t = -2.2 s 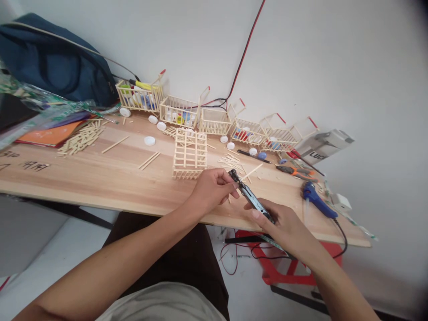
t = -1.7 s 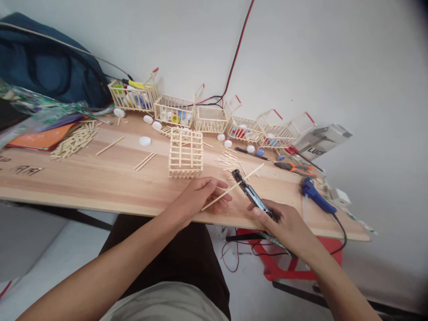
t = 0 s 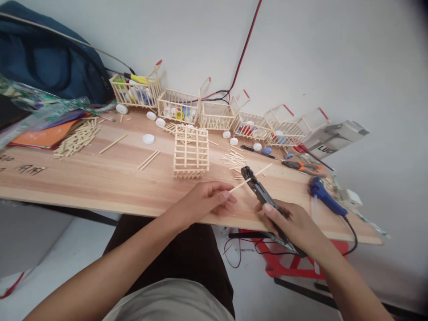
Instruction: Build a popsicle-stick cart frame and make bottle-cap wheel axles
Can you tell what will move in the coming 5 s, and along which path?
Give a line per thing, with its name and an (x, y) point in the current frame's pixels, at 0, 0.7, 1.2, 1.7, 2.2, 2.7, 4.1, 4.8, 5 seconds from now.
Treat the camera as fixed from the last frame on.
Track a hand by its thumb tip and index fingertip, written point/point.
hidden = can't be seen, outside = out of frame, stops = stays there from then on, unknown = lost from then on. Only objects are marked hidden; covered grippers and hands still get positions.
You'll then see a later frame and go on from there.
black cutting pliers: (266, 201) (257, 205) (252, 200) (245, 195) (240, 188) (240, 188) (279, 188) (280, 192) (279, 187)
short wooden stick: (235, 188) (235, 186) (229, 184) (221, 181) (217, 179) (217, 180) (222, 185) (221, 170) (230, 177)
left hand: (232, 193)/(237, 191) (229, 192)/(229, 206) (223, 189)/(225, 202) (218, 186)/(220, 199) (214, 187)/(217, 197) (212, 188)/(216, 199) (219, 189)/(218, 198) (222, 171)/(223, 181) (221, 179)/(226, 189)
right hand: (261, 204)/(262, 219) (253, 208)/(254, 223) (242, 205)/(255, 219) (236, 198)/(251, 214) (232, 195)/(247, 207) (232, 198)/(242, 205) (271, 189)/(284, 193) (270, 193)/(285, 176) (275, 178)/(272, 160)

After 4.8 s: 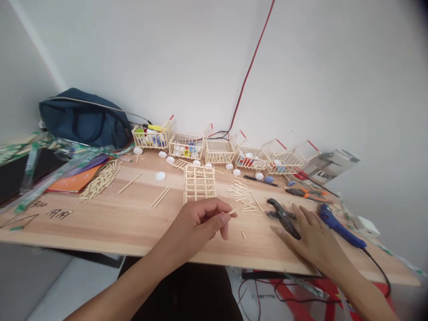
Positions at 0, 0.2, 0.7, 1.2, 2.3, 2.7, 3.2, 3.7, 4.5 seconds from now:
short wooden stick: (231, 213) (239, 218) (222, 205) (212, 169) (201, 170) (200, 170) (200, 170) (200, 171) (200, 181)
left hand: (232, 214)/(234, 223) (231, 221)/(237, 230) (213, 205)/(214, 208) (194, 163)/(197, 164) (183, 169)/(184, 171) (181, 170)/(183, 172) (181, 170)/(182, 172) (181, 169)/(183, 172) (176, 181)/(179, 186)
right hand: (280, 226)/(292, 206) (280, 215)/(275, 195) (233, 208)/(233, 211) (229, 173)/(230, 178) (220, 170)/(220, 173) (219, 170)/(218, 173) (219, 171)/(218, 174) (219, 171)/(218, 174) (222, 180)/(222, 183)

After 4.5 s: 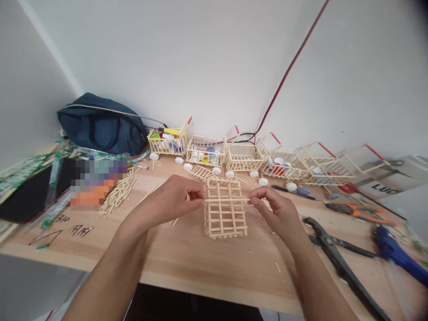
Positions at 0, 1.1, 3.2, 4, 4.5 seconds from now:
short wooden stick: (226, 200) (229, 223) (325, 200) (313, 192) (357, 198)
long wooden chopstick: hidden hidden (155, 197) (286, 205) (294, 224)
long wooden chopstick: hidden hidden (157, 198) (288, 206) (296, 225)
clear and green chopstick wrapper: hidden hidden (167, 180) (284, 209) (279, 236)
left hand: (199, 201)/(202, 207) (203, 225)/(203, 230) (73, 309)/(87, 299) (273, 241)/(268, 251) (261, 254)/(261, 268)
right hand: (252, 198)/(251, 202) (252, 225)/(251, 227) (313, 183)/(276, 185) (297, 192)/(277, 209) (338, 184)/(315, 199)

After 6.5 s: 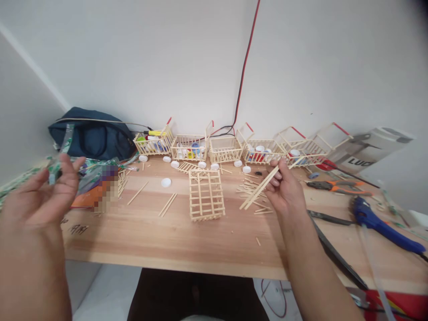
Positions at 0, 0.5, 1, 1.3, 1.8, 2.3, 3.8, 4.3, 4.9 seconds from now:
short wooden stick: (295, 163) (293, 163) (293, 161) (289, 165) (288, 163) (282, 166) hidden (271, 167) (266, 177)
long wooden chopstick: (260, 187) (259, 192) (259, 192) (260, 193) (256, 198) (255, 209) hidden (249, 191) (244, 173)
long wooden chopstick: (263, 189) (263, 194) (262, 194) (263, 194) (260, 200) (254, 213) (142, 185) stops
right hand: (281, 151)/(273, 164) (279, 153)/(272, 165) (278, 154)/(271, 165) (276, 159)/(270, 165) (275, 158)/(268, 166) (266, 162)/(254, 174) unknown

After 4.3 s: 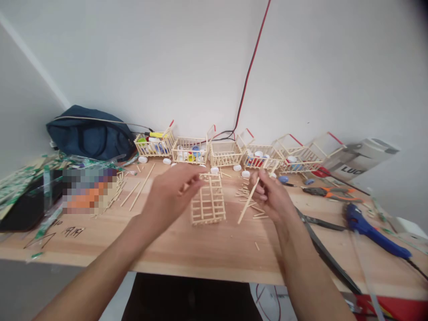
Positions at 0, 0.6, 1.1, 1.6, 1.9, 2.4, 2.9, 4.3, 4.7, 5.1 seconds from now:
short wooden stick: (272, 173) (266, 183) (250, 208) (236, 223) (233, 195) (228, 188) (224, 188) (253, 212) (257, 220) (258, 232)
long wooden chopstick: (250, 196) (247, 179) (238, 195) (244, 197) (228, 175) (223, 172) (222, 168) (265, 203) (268, 210) (271, 219)
left hand: (200, 181)/(205, 176) (243, 179)/(245, 185) (251, 173)/(240, 179) (254, 188)/(246, 190) (235, 159)/(227, 165) (225, 155)/(218, 161) (233, 167)/(231, 173) (245, 221)/(253, 218) (237, 237)/(249, 227) (248, 243)/(253, 238)
right hand: (259, 168)/(255, 184) (262, 167)/(250, 182) (242, 194)/(232, 219) (232, 204)/(235, 226) (257, 208)/(224, 185) (231, 215)/(223, 195) (222, 212)/(218, 199) (260, 202)/(265, 211) (263, 209)/(268, 217) (264, 219)/(267, 230)

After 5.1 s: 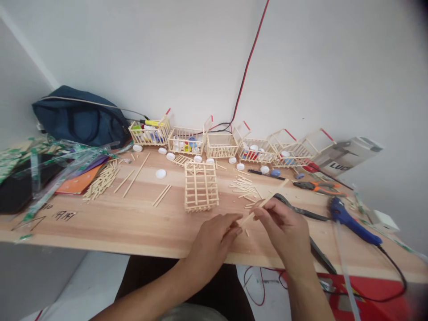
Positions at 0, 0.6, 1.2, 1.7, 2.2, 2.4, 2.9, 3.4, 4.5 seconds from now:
black cutting pliers: (310, 241) (310, 241) (310, 241) (305, 232) (370, 239) (337, 254) (287, 258) hidden (285, 265)
short wooden stick: (249, 218) (232, 225) (237, 217) (237, 213) (239, 212) (248, 213) (232, 233) (231, 230) (230, 244)
long wooden chopstick: (261, 207) (242, 211) (244, 207) (243, 203) (245, 199) (254, 197) (236, 218) (239, 220) (241, 236)
left hand: (238, 228)/(244, 224) (235, 219)/(238, 223) (238, 224)/(237, 233) (237, 223)/(238, 231) (240, 221)/(242, 230) (246, 227)/(255, 238) (235, 232)/(241, 245) (232, 236)/(235, 250) (237, 245)/(238, 259)
right hand: (254, 206)/(257, 217) (244, 199)/(247, 212) (246, 201)/(245, 212) (297, 233)/(304, 231) (340, 241)/(331, 228) (322, 259)/(304, 241) (274, 254)/(249, 226) unknown

